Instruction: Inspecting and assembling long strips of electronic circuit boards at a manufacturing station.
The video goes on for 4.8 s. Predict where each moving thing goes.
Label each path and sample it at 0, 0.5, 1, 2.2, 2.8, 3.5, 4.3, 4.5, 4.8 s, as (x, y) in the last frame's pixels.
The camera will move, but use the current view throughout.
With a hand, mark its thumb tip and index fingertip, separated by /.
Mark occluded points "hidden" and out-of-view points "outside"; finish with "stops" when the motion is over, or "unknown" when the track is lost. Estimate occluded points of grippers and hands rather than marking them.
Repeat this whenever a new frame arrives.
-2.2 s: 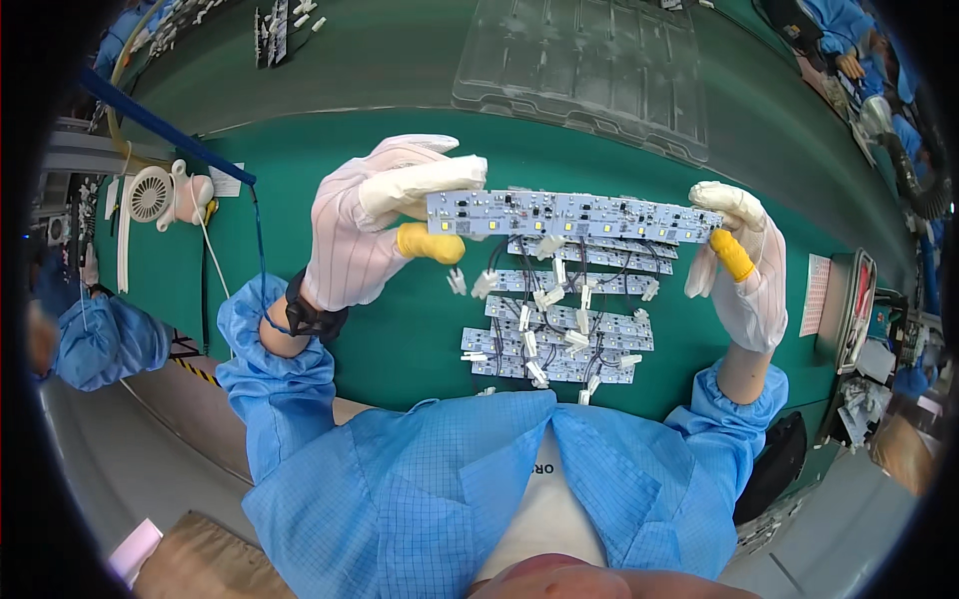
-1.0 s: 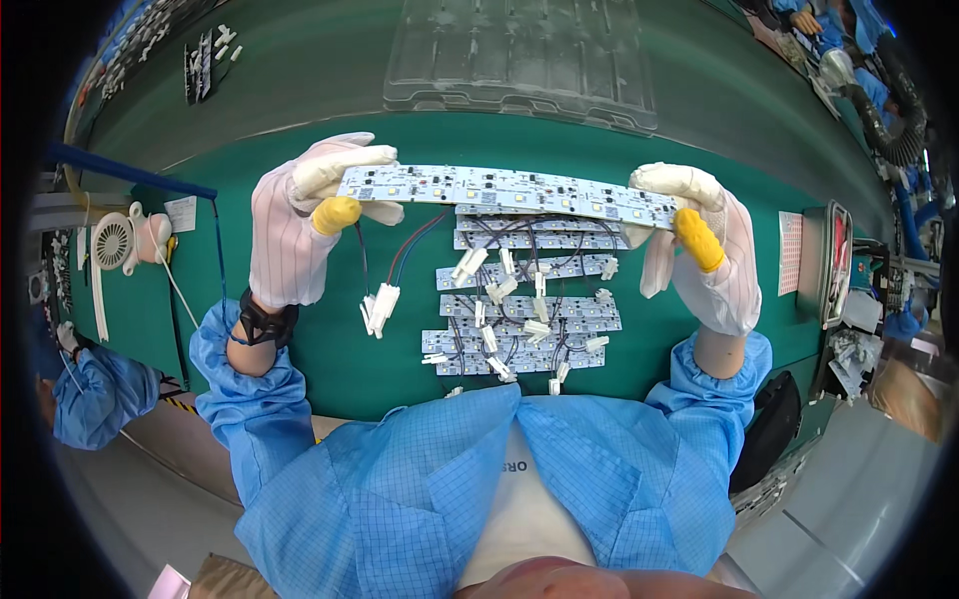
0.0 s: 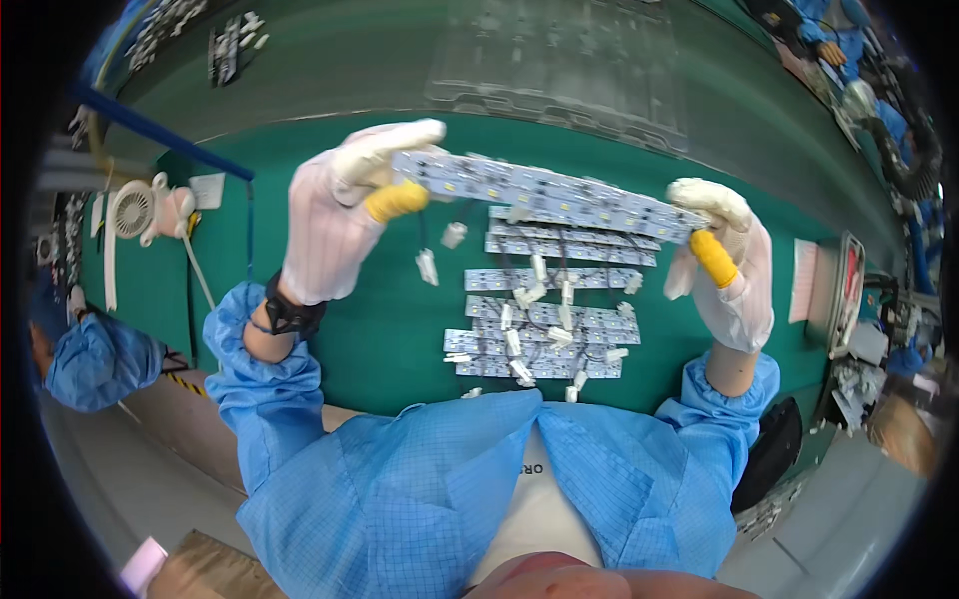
long white LED circuit board with wires: (551, 190) (562, 194) (539, 196) (533, 182) (501, 174) (550, 175) (521, 163) (503, 172) (486, 175)
left hand: (430, 195)/(432, 136) (415, 193)/(419, 135) (445, 212)/(460, 177) (434, 176)/(456, 170) (419, 172)/(444, 165) (456, 159)/(477, 156) (411, 171)/(440, 163) (396, 174)/(430, 159) (372, 183)/(407, 168)
right hand: (711, 250)/(680, 189) (689, 225)/(655, 189) (664, 222)/(629, 201) (676, 276)/(653, 236) unknown

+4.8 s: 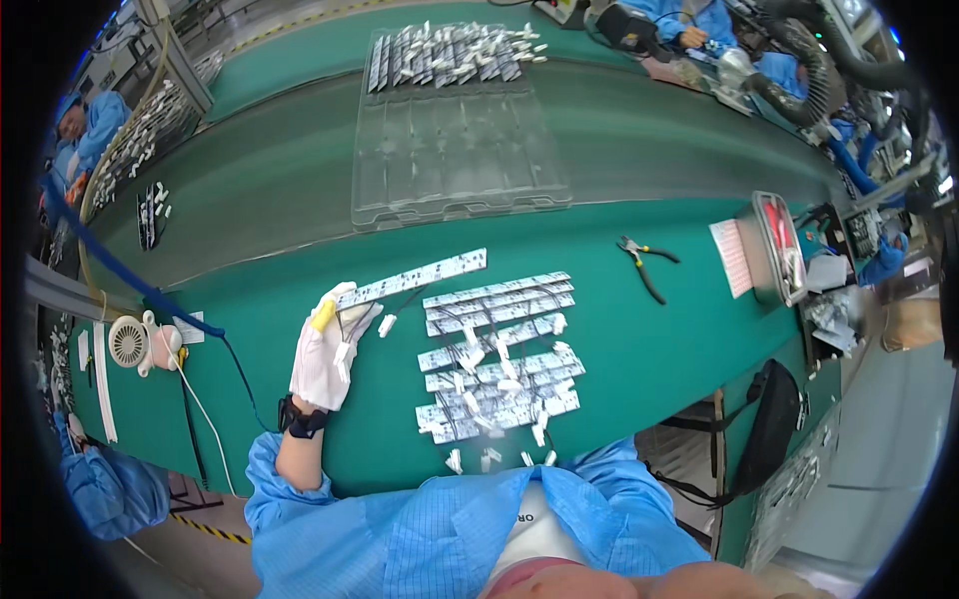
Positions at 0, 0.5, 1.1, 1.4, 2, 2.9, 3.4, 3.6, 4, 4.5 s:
long white LED circuit board with wires: (412, 279) (410, 305) (390, 236) (443, 278) (454, 280) (521, 260) (568, 246) (497, 233) (448, 235) (465, 258)
left hand: (326, 306)/(350, 288) (320, 321)/(343, 307) (313, 287)/(334, 263) (333, 310)/(358, 286) (345, 299)/(365, 270) (354, 243)/(370, 189) (376, 262)/(397, 209) (350, 268)/(368, 208) (313, 270)/(331, 227) (336, 280)/(351, 243)
right hand: (571, 391)/(567, 396) (570, 323)/(570, 325) (589, 441)/(587, 436) (612, 469)/(602, 456) (623, 97)/(611, 83) (395, 276)/(349, 207) (387, 466)/(348, 467) (373, 445)/(331, 452) (541, 417)/(465, 342) (615, 231)/(567, 198)

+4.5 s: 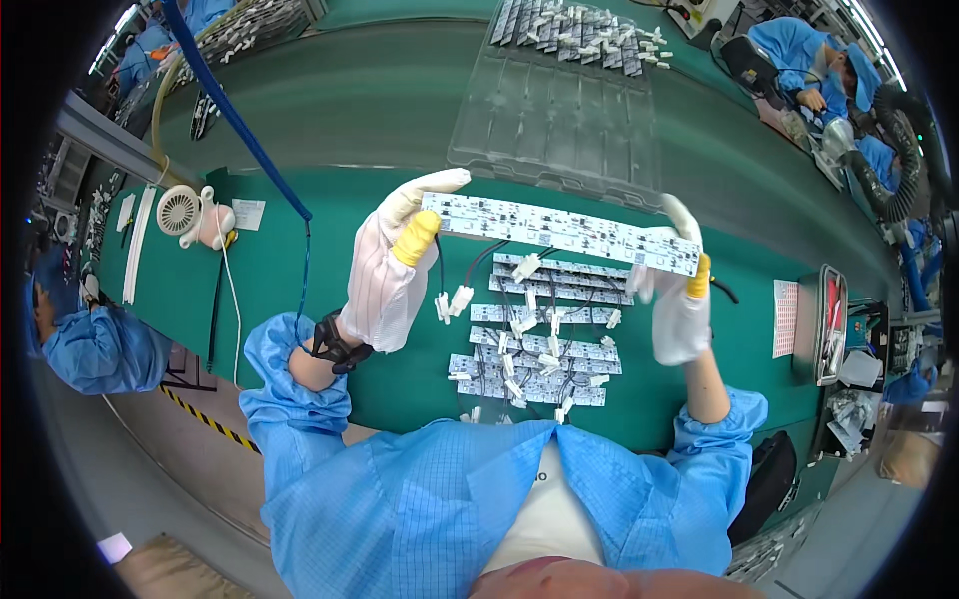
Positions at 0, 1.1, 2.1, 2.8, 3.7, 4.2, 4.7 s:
long white LED circuit board with wires: (562, 229) (588, 271) (581, 267) (586, 257) (567, 247) stops
left hand: (434, 206)/(454, 177) (497, 311)/(497, 246) (475, 282)/(477, 223) (468, 241)/(460, 190) (473, 245)/(474, 193) (477, 275)/(482, 214) (476, 256)/(478, 202)
right hand: (704, 254)/(665, 207) (717, 292)/(691, 237) (703, 289)/(688, 249) (695, 298)/(667, 258) (691, 294)/(667, 253) (690, 275)/(671, 238) (703, 292)/(678, 240)

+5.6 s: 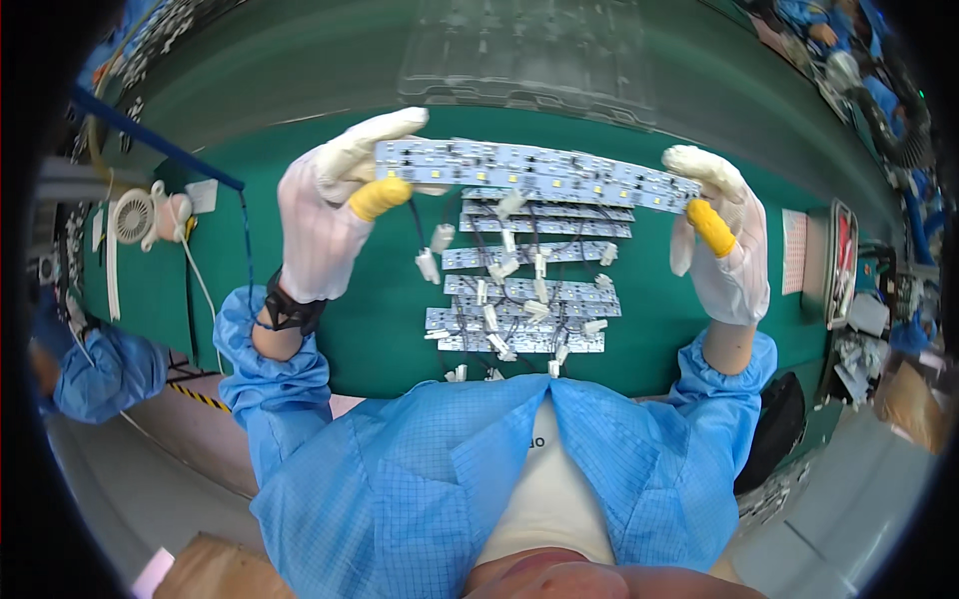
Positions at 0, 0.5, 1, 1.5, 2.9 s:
long white LED circuit board with wires: (542, 169) (548, 187) (557, 191) (533, 172) (534, 162)
left hand: (410, 179)/(406, 114) (419, 147)/(422, 112) (416, 151)/(406, 106) (397, 201)/(404, 123) (391, 172)/(410, 140)
right hand: (719, 231)/(676, 156) (711, 276)/(659, 189) (732, 294)/(660, 179) (742, 250)/(671, 154) (695, 205)/(646, 165)

